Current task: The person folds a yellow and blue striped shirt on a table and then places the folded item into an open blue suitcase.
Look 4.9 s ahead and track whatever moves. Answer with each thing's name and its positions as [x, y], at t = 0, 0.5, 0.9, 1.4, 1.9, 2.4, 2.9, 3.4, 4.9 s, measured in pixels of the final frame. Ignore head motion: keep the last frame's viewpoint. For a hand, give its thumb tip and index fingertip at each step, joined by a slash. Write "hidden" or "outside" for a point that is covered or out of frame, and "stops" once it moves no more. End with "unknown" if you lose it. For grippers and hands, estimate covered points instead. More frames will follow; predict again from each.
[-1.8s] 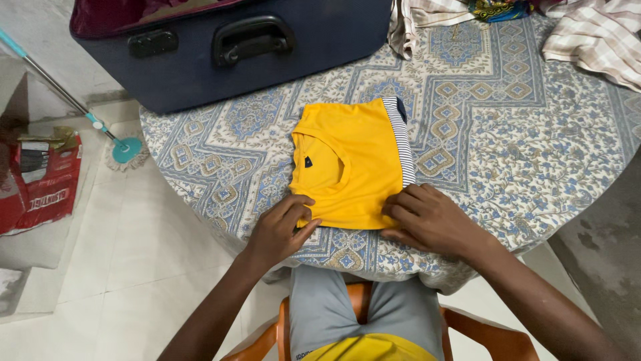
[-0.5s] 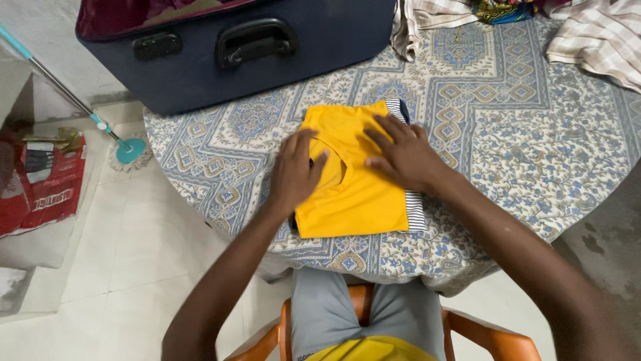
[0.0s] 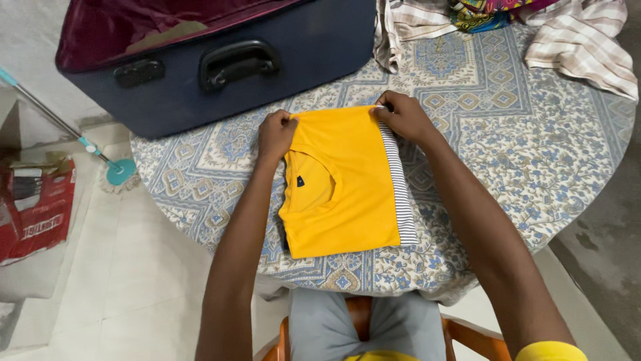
left hand: [297, 118]/[290, 120] [302, 119]/[304, 120] [347, 167]/[334, 138] [350, 210]/[327, 164] [359, 232]/[340, 187] [336, 224]/[315, 189] [313, 231]/[282, 235] [307, 236]/[291, 241] [289, 171]/[265, 143]
right hand: [375, 111]/[380, 110] [377, 117]/[374, 110] [350, 181]/[352, 142] [358, 229]/[354, 179] [359, 240]/[348, 184] [363, 198]/[356, 157] [335, 130]/[352, 124] [343, 134]/[345, 120] [403, 159]/[402, 133]

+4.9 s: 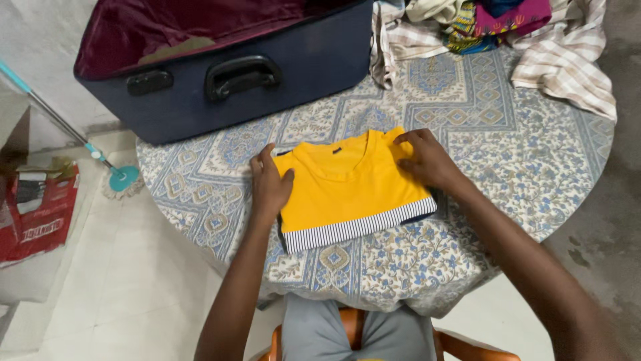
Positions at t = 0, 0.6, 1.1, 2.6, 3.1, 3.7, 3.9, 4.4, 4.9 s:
yellow shirt with striped band: [353, 189] [355, 191] [354, 188] [354, 188] [354, 184] [349, 177] [344, 147] [332, 9] outside
left hand: [291, 172]/[270, 145] [345, 189]/[319, 157] [291, 171]/[272, 176] [295, 157]/[275, 161] [297, 156]/[277, 167] [291, 152]/[277, 148] [276, 128]/[268, 126] outside outside
right hand: [400, 163]/[399, 139] [369, 178]/[373, 143] [394, 143]/[407, 145] [384, 142]/[403, 148] [391, 139]/[402, 147] [391, 128]/[397, 119] [398, 95]/[405, 85] outside outside

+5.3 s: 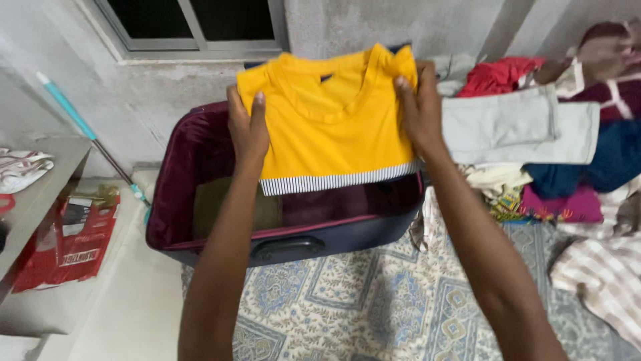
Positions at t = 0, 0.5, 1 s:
yellow shirt with striped band: [335, 122] [321, 157] [328, 169]
left hand: [261, 94]/[252, 88] [275, 135]/[259, 134] [287, 161]/[273, 161]
right hand: [400, 79]/[406, 71] [354, 120]/[360, 113] [349, 138]/[354, 129]

